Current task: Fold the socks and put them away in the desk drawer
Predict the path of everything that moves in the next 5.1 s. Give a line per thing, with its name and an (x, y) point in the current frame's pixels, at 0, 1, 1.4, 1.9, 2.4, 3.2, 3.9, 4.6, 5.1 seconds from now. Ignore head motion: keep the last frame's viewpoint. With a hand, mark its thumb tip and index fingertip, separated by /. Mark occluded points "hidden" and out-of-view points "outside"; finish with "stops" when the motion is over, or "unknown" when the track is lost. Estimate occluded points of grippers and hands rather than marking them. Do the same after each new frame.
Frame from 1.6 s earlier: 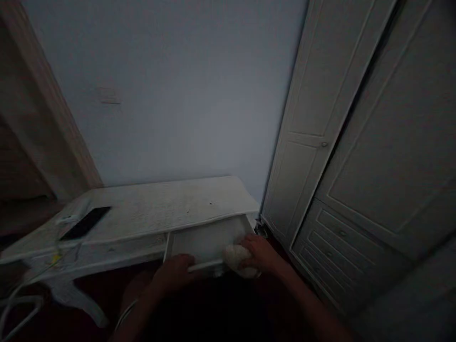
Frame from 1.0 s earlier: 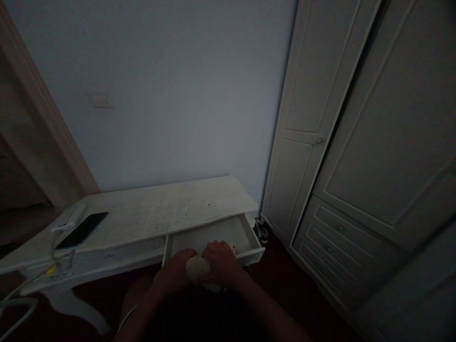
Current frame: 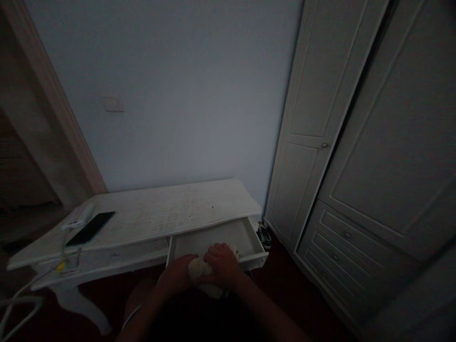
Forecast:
beige cleaning cloth: (203, 273) (215, 270) (228, 263) (241, 261) (203, 269) (200, 269) (198, 267) (246, 251) (241, 237)
right hand: (195, 284)/(206, 264) (213, 281)/(217, 260) (218, 276)/(226, 257) (233, 274)/(235, 254) (194, 287)/(200, 264) (191, 285)/(198, 265) (185, 283)/(196, 263) (246, 252)/(247, 242) (215, 242)/(217, 235)

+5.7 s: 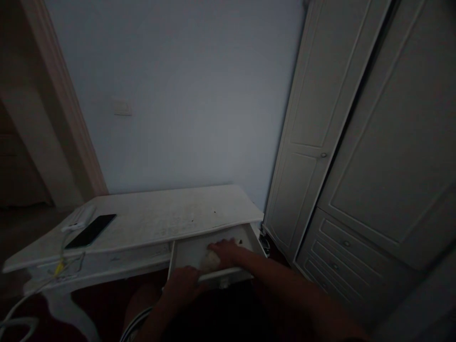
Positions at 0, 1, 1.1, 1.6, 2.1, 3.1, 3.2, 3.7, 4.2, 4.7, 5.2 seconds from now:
beige cleaning cloth: (214, 259) (215, 267) (227, 256) (203, 254) (219, 278) (240, 240) (238, 241) (189, 258) (216, 277) (227, 245) (189, 258)
white desk drawer: (216, 256) (215, 264) (214, 265) (220, 262) (217, 264) (217, 263) (216, 263) (219, 263) (216, 262) (215, 264) (219, 262)
left hand: (203, 283)/(199, 280) (203, 303)/(200, 302) (205, 303)/(200, 301) (206, 304)/(199, 301) (206, 305)/(202, 298) (206, 304)/(201, 300) (207, 304)/(201, 301) (207, 304)/(202, 300) (205, 305)/(202, 301) (204, 310)/(206, 301) (205, 310)/(208, 300)
right hand: (219, 271)/(208, 249) (214, 275)/(204, 261) (228, 259)/(221, 247) (191, 243)/(195, 236) (215, 287)/(202, 286) (220, 235)/(224, 229) (216, 234)/(220, 229) (186, 256)/(178, 246) (229, 284)/(215, 282) (223, 238)/(224, 230) (187, 250)/(182, 238)

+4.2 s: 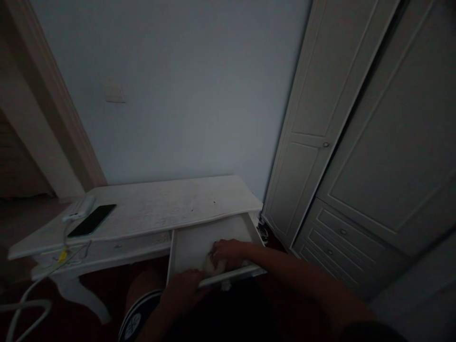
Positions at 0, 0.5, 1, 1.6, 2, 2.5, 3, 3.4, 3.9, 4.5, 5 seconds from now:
beige cleaning cloth: (216, 263) (226, 233) (190, 246) (200, 265) (206, 256) (214, 259) (207, 246) (208, 242) (205, 237) (222, 230) (234, 226)
left hand: (206, 288)/(203, 285) (204, 293)/(207, 285) (206, 292)/(208, 283) (207, 280)/(210, 276) (204, 268)/(206, 251) (210, 266)/(219, 250) (206, 246)/(210, 228) (208, 234)/(209, 225) (201, 233)/(199, 226) (217, 225)/(219, 218) (231, 220)/(230, 216)
right hand: (228, 270)/(215, 268) (222, 227)/(224, 220) (187, 239)/(182, 227) (191, 273)/(182, 265) (214, 280)/(207, 252) (233, 280)/(239, 273) (233, 281)/(240, 275) (232, 282)/(239, 276) (244, 280)/(247, 273) (241, 281)/(246, 273) (239, 281)/(247, 274)

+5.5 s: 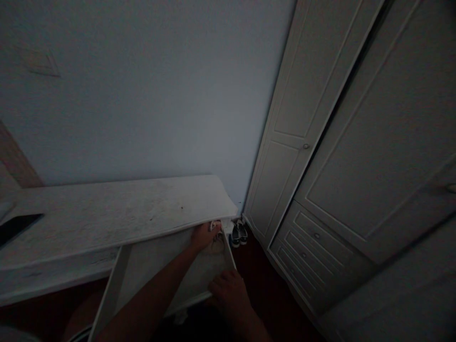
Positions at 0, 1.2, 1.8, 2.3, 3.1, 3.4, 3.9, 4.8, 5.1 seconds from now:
beige cleaning cloth: (214, 238) (217, 276) (208, 270) (177, 283) (150, 291) (140, 294) (123, 298) (121, 266) (128, 303)
white desk drawer: (170, 277) (170, 277) (172, 274) (174, 272) stops
left hand: (218, 225)/(214, 221) (239, 272)/(232, 274) (212, 288)/(221, 287) (183, 298)/(178, 304) (137, 308)/(166, 275) unknown
right hand: (202, 300)/(212, 291) (231, 292)/(227, 285) (231, 291)/(227, 284) (231, 290)/(227, 282) stops

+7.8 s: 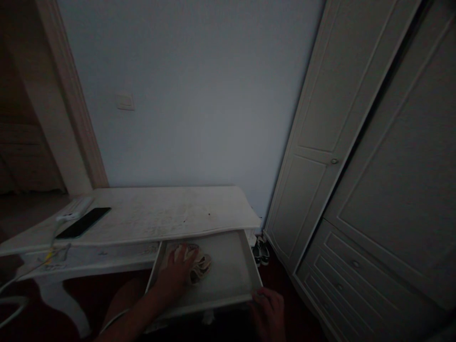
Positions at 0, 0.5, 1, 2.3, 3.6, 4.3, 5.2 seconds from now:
beige cleaning cloth: (192, 263) (193, 259) (193, 260) (213, 241) (192, 259) (181, 288) (187, 291)
left hand: (180, 283)/(197, 251) (184, 262)/(195, 245) (183, 274)/(198, 249) (206, 243)/(210, 231) (182, 273)/(194, 247) (175, 306)/(187, 288) (188, 304)/(187, 298)

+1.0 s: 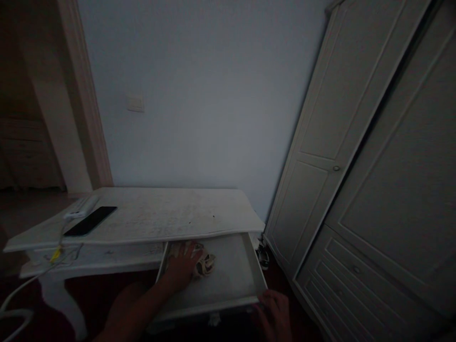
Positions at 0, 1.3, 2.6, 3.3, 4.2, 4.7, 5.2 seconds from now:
beige cleaning cloth: (197, 262) (216, 243) (196, 261) (187, 290) (192, 292) (253, 274) (189, 292)
left hand: (188, 276)/(201, 250) (210, 245)/(214, 234) (186, 275)/(197, 249) (181, 307)/(192, 289) (193, 306)/(191, 300) (259, 294)/(256, 277) (194, 308)/(192, 296)

